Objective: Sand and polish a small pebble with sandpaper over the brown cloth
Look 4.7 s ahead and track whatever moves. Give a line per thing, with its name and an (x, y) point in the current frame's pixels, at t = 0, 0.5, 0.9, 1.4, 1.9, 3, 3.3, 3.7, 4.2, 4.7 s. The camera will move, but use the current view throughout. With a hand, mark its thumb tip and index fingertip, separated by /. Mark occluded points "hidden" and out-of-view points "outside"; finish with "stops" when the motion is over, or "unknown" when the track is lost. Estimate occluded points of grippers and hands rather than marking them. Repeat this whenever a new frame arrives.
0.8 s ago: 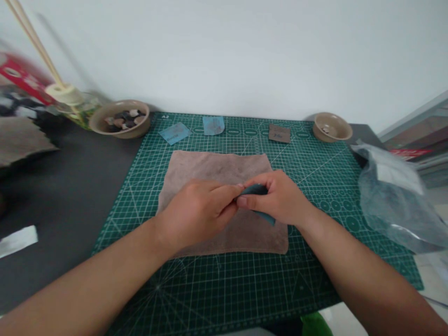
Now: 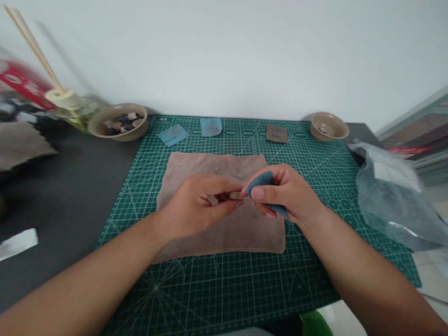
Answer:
small tan pebble: (235, 196) (234, 197) (232, 195) (236, 195) (234, 196) (236, 201) (236, 201) (235, 202) (237, 203) (237, 205)
folded blue sandpaper: (262, 182) (256, 185) (255, 186) (260, 183) (256, 185) (257, 189) (251, 194) (255, 190) stops
left hand: (241, 200)/(248, 201) (240, 202)/(248, 200) (236, 198)/(249, 195) (235, 198)/(240, 199) (234, 198)/(239, 197) (238, 205)/(240, 202) (234, 200)/(231, 207) (236, 204)/(237, 205) (241, 204)/(242, 206) (240, 207)/(242, 209)
right hand: (249, 192)/(251, 202) (241, 200)/(250, 202) (235, 199)/(248, 201) (240, 194)/(255, 196) (237, 197)/(249, 200) (238, 207)/(250, 206) (234, 206)/(243, 206) (234, 210)/(247, 207) (236, 210)/(246, 207) (237, 215)/(247, 208)

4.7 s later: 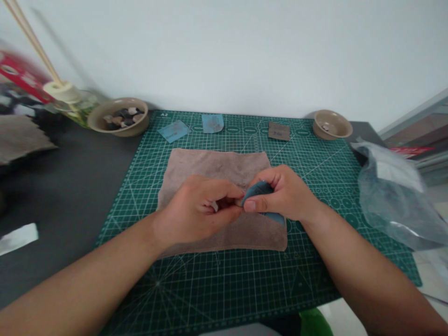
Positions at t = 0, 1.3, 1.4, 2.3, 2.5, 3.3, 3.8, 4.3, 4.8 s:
left hand: (242, 205)/(244, 207) (240, 202)/(238, 206) (241, 204)/(240, 208) (241, 202)/(240, 207) (238, 201)/(234, 209) (239, 202)/(237, 208) (237, 200)/(232, 209) (238, 200)/(238, 206) (238, 200)/(234, 209)

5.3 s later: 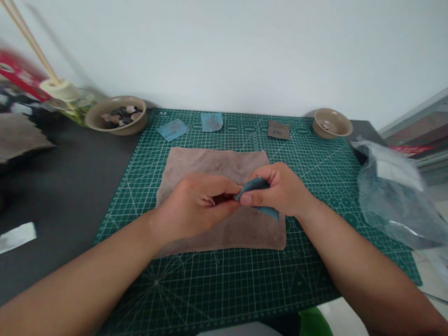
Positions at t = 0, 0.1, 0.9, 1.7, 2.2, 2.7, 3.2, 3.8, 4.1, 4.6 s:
small tan pebble: (237, 198) (237, 202) (238, 202) hidden hidden (237, 201) (237, 207) (237, 199) (236, 202) (237, 203)
folded blue sandpaper: (255, 186) (256, 188) (257, 189) (254, 189) (253, 188) (256, 187) (256, 193) (272, 180) stops
left hand: (238, 199)/(237, 205) (240, 203)/(244, 205) (242, 206)/(241, 208) (237, 200)/(231, 208) (238, 200)/(235, 206) (240, 203)/(237, 208) (241, 206)/(242, 209) (241, 216)/(245, 198) (238, 218)/(245, 200) (240, 219)/(244, 202)
right hand: (234, 206)/(249, 203) (239, 206)/(250, 205) (237, 207)/(251, 205) (232, 207)/(251, 204) (234, 205)/(253, 204) (234, 208)/(252, 205) (236, 213)/(251, 208) (265, 194)/(269, 202) (270, 192)/(274, 203) (271, 197)/(273, 205)

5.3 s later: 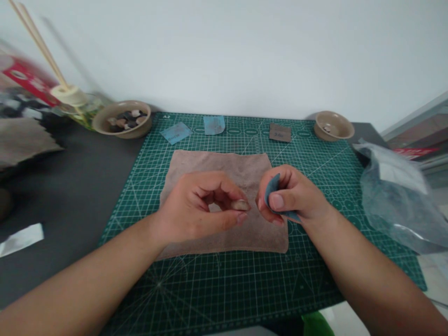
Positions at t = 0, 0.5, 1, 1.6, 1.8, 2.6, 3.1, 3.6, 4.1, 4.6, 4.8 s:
folded blue sandpaper: (272, 187) (266, 191) (260, 193) (253, 192) (254, 192) (253, 194) stops
left hand: (246, 221)/(242, 208) (244, 216)/(242, 209) (241, 213)/(250, 209) (231, 202)/(229, 211) stops
right hand: (268, 199)/(270, 211) (258, 207)/(263, 213) (247, 218)/(254, 212) (233, 204)/(243, 207) (233, 205)/(243, 208) (231, 205)/(235, 203) (232, 206)/(235, 204) (232, 205)/(236, 205) (231, 206)/(237, 207) stops

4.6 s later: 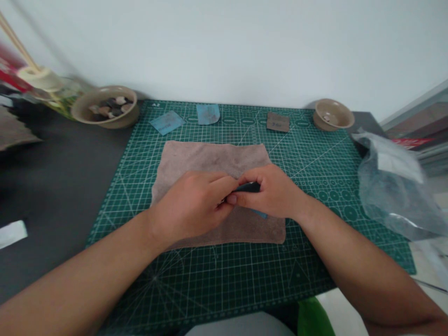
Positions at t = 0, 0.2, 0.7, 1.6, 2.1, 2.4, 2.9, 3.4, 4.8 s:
small tan pebble: hidden hidden hidden (236, 212) (234, 202) stops
folded blue sandpaper: (249, 188) (248, 188) (249, 188) (259, 196) (255, 188) (253, 189) (254, 191) (255, 190) (259, 190)
left hand: (227, 196)/(223, 206) (227, 197)/(223, 205) (226, 196)/(222, 206) (234, 208)/(236, 214) (233, 202)/(232, 208) (233, 201)/(226, 211) (234, 204)/(229, 213) (234, 206)/(230, 214) (232, 211)/(240, 205)
right hand: (227, 199)/(233, 199) (227, 200)/(234, 201) (226, 200)/(232, 200) (234, 219)/(249, 215) (230, 212)/(244, 206) (228, 211)/(242, 204) (229, 215)/(244, 206) (231, 217)/(245, 207) (246, 216)/(245, 209)

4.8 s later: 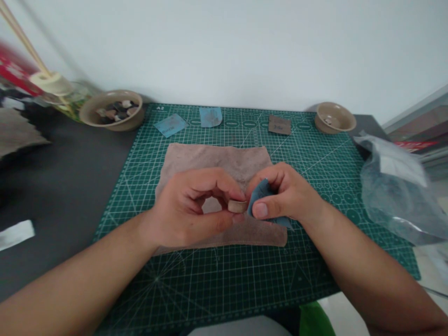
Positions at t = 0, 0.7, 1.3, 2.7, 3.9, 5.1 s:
small tan pebble: (237, 206) (237, 212) (238, 217) hidden (239, 219) (236, 206)
folded blue sandpaper: (262, 192) (254, 191) (259, 201) (250, 191) (260, 200) (257, 192)
left hand: (235, 213)/(243, 207) (238, 204)/(236, 209) (235, 214)/(235, 222) (232, 201)/(224, 212) (242, 216)/(236, 222) (237, 206)/(232, 213)
right hand: (248, 218)/(248, 211) (230, 213)/(238, 205) (239, 235)/(250, 219) (228, 208)/(242, 205) (240, 229)/(257, 217) (233, 215)/(250, 208)

